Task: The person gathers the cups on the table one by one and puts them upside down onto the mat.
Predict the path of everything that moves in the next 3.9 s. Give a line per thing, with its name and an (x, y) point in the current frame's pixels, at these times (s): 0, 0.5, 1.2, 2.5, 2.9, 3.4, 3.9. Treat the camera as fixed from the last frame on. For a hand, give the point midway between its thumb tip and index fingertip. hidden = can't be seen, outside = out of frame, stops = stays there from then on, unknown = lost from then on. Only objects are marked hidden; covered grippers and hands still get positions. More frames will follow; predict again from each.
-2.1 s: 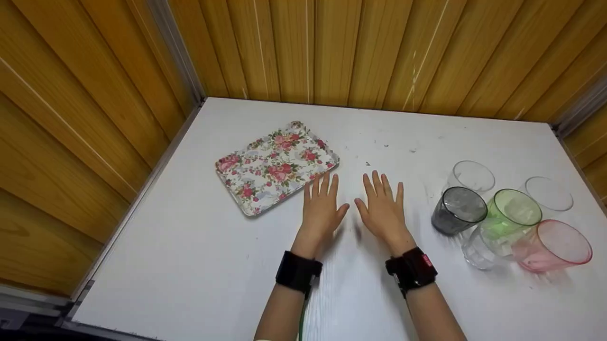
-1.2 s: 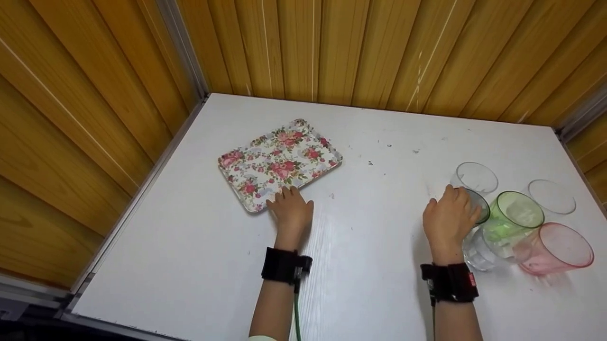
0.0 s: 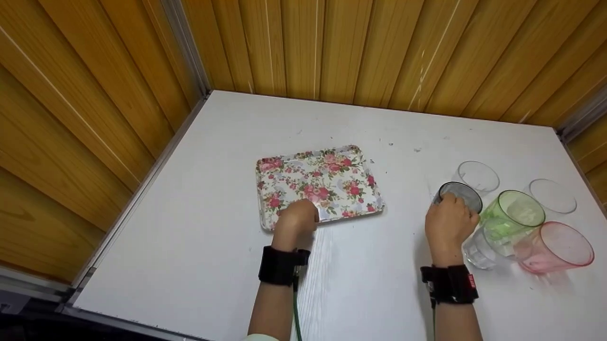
floral rectangular tray: (319, 187) (322, 205) stops
dark gray cup: (454, 206) (443, 205) (369, 184) (359, 186) (360, 183) (359, 183) (356, 178)
left hand: (318, 228) (318, 236) (363, 196) (352, 194) (354, 191) (353, 191) (349, 184)
right hand: (449, 207) (443, 203) (387, 186) (383, 186) (385, 185) stops

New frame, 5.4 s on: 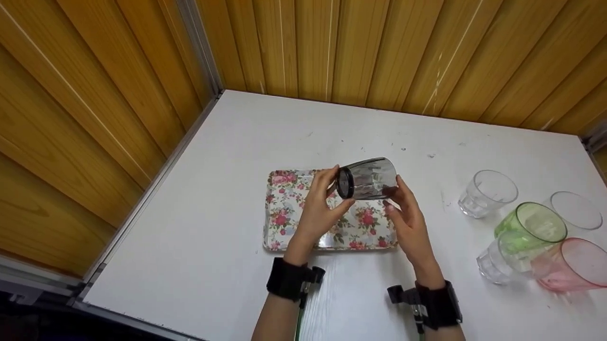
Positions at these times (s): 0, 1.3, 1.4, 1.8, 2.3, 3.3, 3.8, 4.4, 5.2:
left hand: (351, 186) (350, 175) (350, 175) (351, 177) (355, 176) (357, 177) (357, 178) (360, 179) (363, 179)
right hand: (397, 195) (396, 186) (395, 186) (396, 187) (393, 190) (387, 194) (386, 197) (383, 199) (379, 203)

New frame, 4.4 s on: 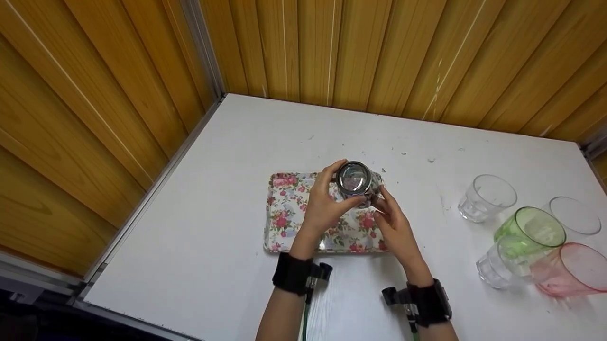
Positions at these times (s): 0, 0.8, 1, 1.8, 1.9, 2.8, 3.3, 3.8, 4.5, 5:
dark gray cup: (358, 183) (357, 183) (357, 183) (349, 185) (347, 184) (315, 178) (302, 180) (297, 180) stops
left hand: (361, 182) (363, 182) (365, 182) (359, 182) (356, 181) (322, 175) (307, 175) (301, 176) (296, 177) (294, 176)
right hand: (383, 202) (379, 206) (379, 208) (390, 207) (395, 207) (469, 220) (484, 230) (488, 234) (497, 243) (498, 249)

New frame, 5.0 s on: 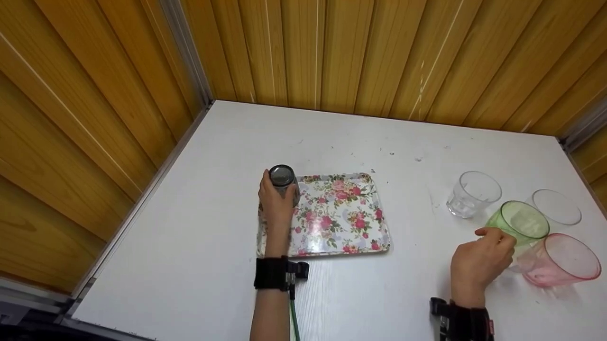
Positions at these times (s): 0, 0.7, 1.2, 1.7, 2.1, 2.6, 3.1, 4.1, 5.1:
clear faceted cup: (496, 257) (486, 245) (483, 242) (467, 232) (452, 218) (414, 201) (399, 193) (384, 193) (371, 186)
left hand: (285, 180) (284, 180) (296, 173) (314, 176) (325, 177) (361, 196) (379, 200) (380, 201) (360, 195)
right hand: (487, 243) (478, 235) (479, 237) (469, 234) (457, 220) (430, 204) (416, 198) (409, 199) (403, 203)

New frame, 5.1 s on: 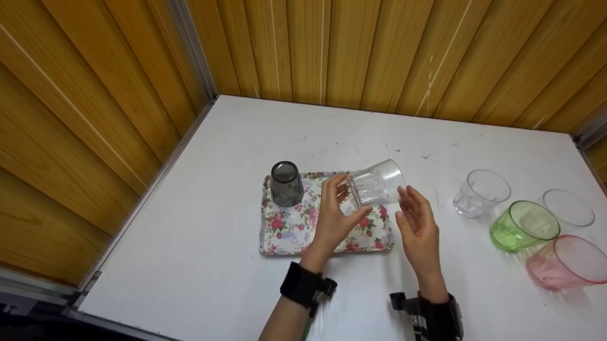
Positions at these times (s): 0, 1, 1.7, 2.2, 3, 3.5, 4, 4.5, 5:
right hand: (408, 202) (408, 204) (407, 204) (409, 210) (404, 212) (402, 213) (400, 214) stops

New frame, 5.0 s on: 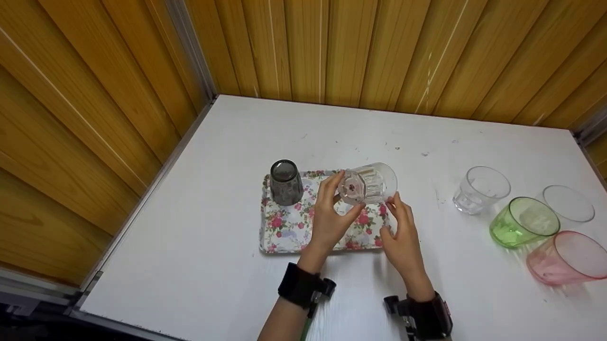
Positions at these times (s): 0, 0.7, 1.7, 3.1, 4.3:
left hand: (359, 190) (360, 191) (362, 193) (365, 195) (370, 199)

